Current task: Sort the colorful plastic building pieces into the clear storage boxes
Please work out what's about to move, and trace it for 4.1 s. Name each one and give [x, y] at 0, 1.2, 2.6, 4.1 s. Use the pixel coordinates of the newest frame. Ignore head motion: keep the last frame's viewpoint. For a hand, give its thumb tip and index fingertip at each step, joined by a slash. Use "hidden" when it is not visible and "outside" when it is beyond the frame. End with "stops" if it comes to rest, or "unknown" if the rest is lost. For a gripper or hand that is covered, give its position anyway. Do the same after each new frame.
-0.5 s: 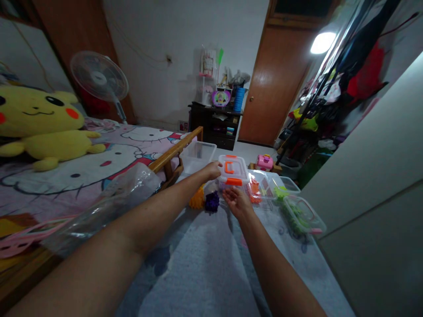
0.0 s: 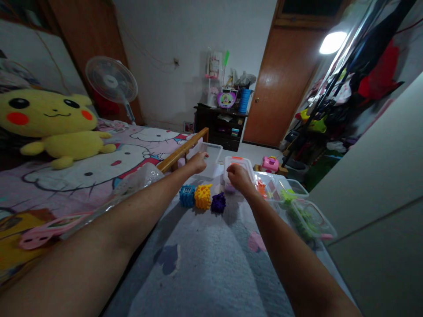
large clear open storage box: [205, 158] [205, 158] [249, 241] [256, 263]
left hand: [202, 166]/[208, 157] [210, 162]/[211, 161] [218, 261]/[229, 256] [217, 251]/[216, 236]
right hand: [230, 175]/[227, 173] [239, 182]/[236, 179] [290, 233]/[277, 233] [284, 244]/[278, 225]

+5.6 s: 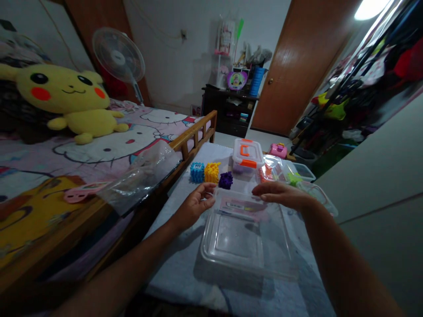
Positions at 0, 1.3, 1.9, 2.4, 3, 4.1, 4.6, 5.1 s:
large clear open storage box: [246, 231] [254, 230] stops
blue building piece stack with white window: [197, 168] [199, 168] [197, 168] [195, 165] [262, 229] [262, 232] [261, 225] [261, 225]
left hand: [214, 197]/[215, 188] [195, 178]/[201, 168] [194, 178]/[199, 166] [194, 175]/[198, 162] [254, 242]/[267, 221] [245, 248]/[255, 264] [253, 258]/[266, 256] [213, 170]/[221, 168]
right hand: [261, 199]/[254, 194] [290, 205]/[280, 202] [291, 233]/[287, 226] stops

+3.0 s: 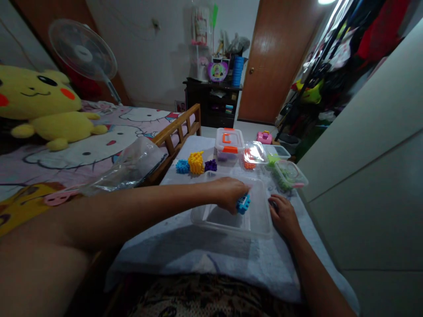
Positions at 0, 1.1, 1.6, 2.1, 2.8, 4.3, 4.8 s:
blue building piece stack: [182, 166] [182, 166] [182, 166] [182, 166] [186, 167] [232, 216] [237, 218]
left hand: [234, 214]/[246, 196] [228, 221]/[237, 232] [235, 228]/[248, 226] [192, 156]/[200, 154] [183, 174]/[186, 169] [228, 226]/[233, 215] unknown

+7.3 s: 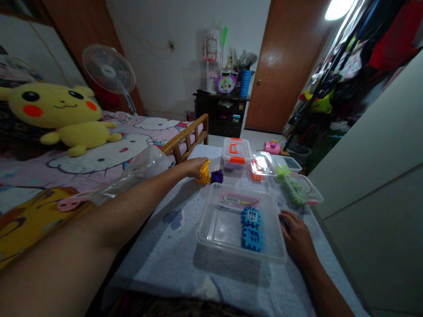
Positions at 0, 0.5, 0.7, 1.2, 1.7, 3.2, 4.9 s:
yellow building piece stack: [205, 165] [204, 166] [204, 166] [204, 166] [205, 167] [240, 213] [234, 216]
left hand: [200, 180]/[209, 163] [200, 176]/[208, 160] [201, 175]/[207, 164] [201, 175]/[206, 165] [200, 176]/[206, 167] [230, 232]/[236, 219] [242, 217]/[247, 214]

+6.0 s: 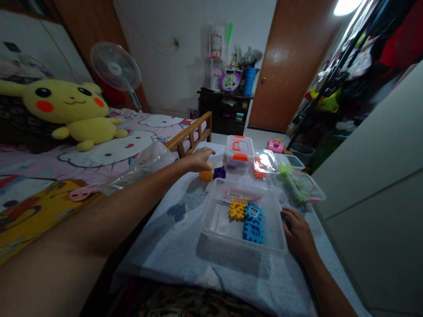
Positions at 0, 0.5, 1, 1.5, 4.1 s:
yellow building piece stack with white window: [208, 168] [209, 168] [208, 168] [208, 168] [233, 230]
left hand: [210, 169]/[216, 155] [203, 177]/[209, 163] [203, 175]/[208, 163] [202, 176]/[209, 163] [232, 226]/[237, 228]

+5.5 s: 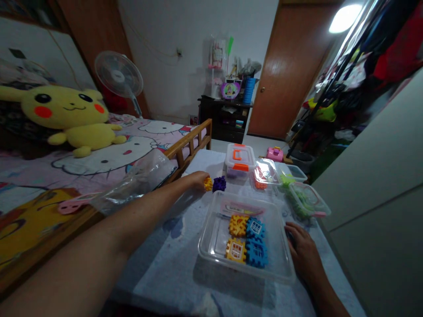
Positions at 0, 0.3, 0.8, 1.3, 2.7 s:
yellow building piece stack: [208, 184] [209, 184] [202, 176] [237, 223] hidden
left hand: [203, 192]/[208, 184] [205, 192]/[208, 186] [198, 184]/[201, 176] [227, 238]/[236, 220] unknown

